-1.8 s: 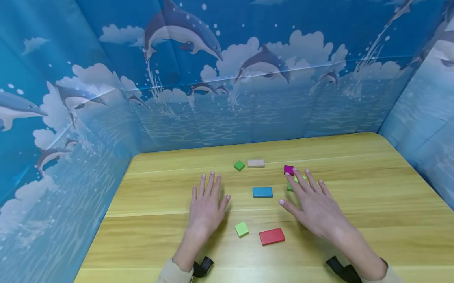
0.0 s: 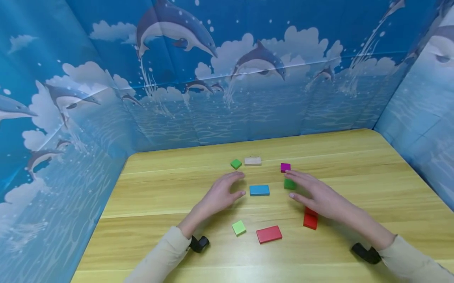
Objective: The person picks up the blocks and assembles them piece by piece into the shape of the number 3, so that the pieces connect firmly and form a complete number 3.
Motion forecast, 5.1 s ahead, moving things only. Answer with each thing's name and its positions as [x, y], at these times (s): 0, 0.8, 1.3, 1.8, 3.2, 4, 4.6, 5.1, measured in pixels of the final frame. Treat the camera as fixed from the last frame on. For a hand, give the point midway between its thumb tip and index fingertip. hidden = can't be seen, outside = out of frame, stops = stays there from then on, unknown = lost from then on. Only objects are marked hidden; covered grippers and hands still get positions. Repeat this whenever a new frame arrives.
blue rectangular block: [260, 190] [260, 190] [259, 190] [255, 190] [249, 192] stops
green square block: [289, 184] [289, 184] [289, 184] [289, 184] [289, 184] [285, 188] [278, 190] [269, 190]
left hand: [252, 183] [259, 187] [263, 191] [259, 190] [253, 193] stops
right hand: [293, 185] [296, 187] [296, 187] [295, 187] [297, 185] [292, 188] [285, 191] [276, 190]

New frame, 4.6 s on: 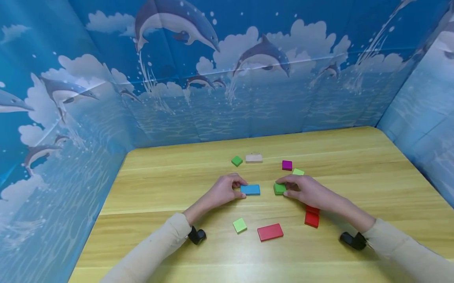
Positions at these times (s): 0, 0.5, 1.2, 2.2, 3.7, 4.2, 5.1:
green square block: [279, 189] [271, 189] [265, 188] stops
lime green square block: [298, 173] [298, 173] [298, 173] [298, 173] [298, 173] [298, 173] [290, 176]
right hand: [287, 189] [278, 189] [272, 189] [272, 189] [301, 174] [305, 173] [297, 177]

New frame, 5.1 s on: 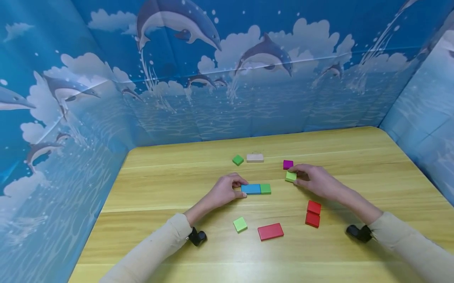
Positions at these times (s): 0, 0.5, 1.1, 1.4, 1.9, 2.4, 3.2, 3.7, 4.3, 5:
lime green square block: [291, 177] [281, 176] [272, 176] [269, 178] [267, 178] stops
right hand: [298, 177] [288, 177] [280, 177] [276, 177] [273, 178] [273, 176] [271, 178] [271, 178] [271, 177] [276, 179]

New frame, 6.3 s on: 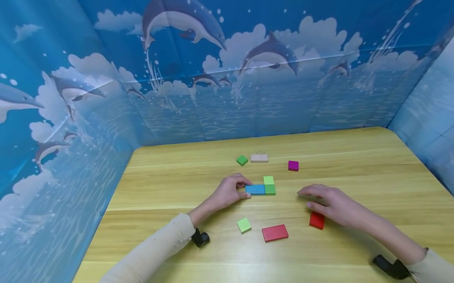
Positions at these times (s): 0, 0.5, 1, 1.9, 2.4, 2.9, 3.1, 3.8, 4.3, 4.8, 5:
red square block: [320, 209] [320, 209] [320, 208] [317, 203] [308, 200] [294, 199] [290, 199] [278, 202] stops
right hand: [309, 200] [319, 205] [325, 209] [321, 205] [311, 203] [299, 201] [296, 200] [284, 204] stops

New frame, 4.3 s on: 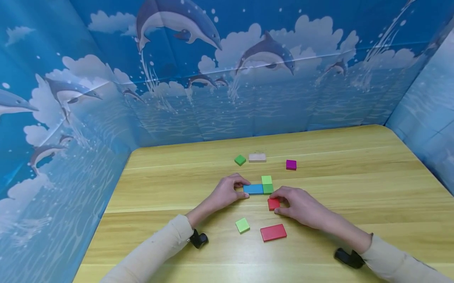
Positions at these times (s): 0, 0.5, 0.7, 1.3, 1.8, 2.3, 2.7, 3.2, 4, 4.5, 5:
right hand: [279, 205] [279, 205] [281, 204] [279, 203] [278, 201] [278, 200] [278, 200] [278, 201] [278, 200] [286, 199] [302, 205]

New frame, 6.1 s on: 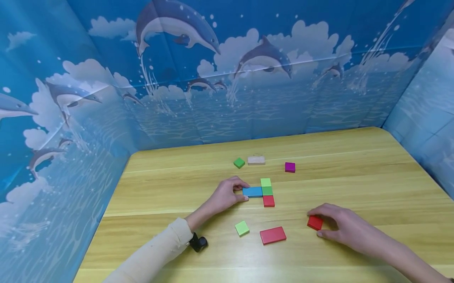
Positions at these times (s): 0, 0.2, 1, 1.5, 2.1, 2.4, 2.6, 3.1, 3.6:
red square block: [315, 222] [315, 223] [300, 211] [290, 204] [283, 202] [282, 204] [281, 208] [275, 212] [272, 214]
right hand: [318, 226] [319, 224] [307, 214] [297, 206] [291, 203] [290, 206] [289, 209] [283, 213] [280, 216]

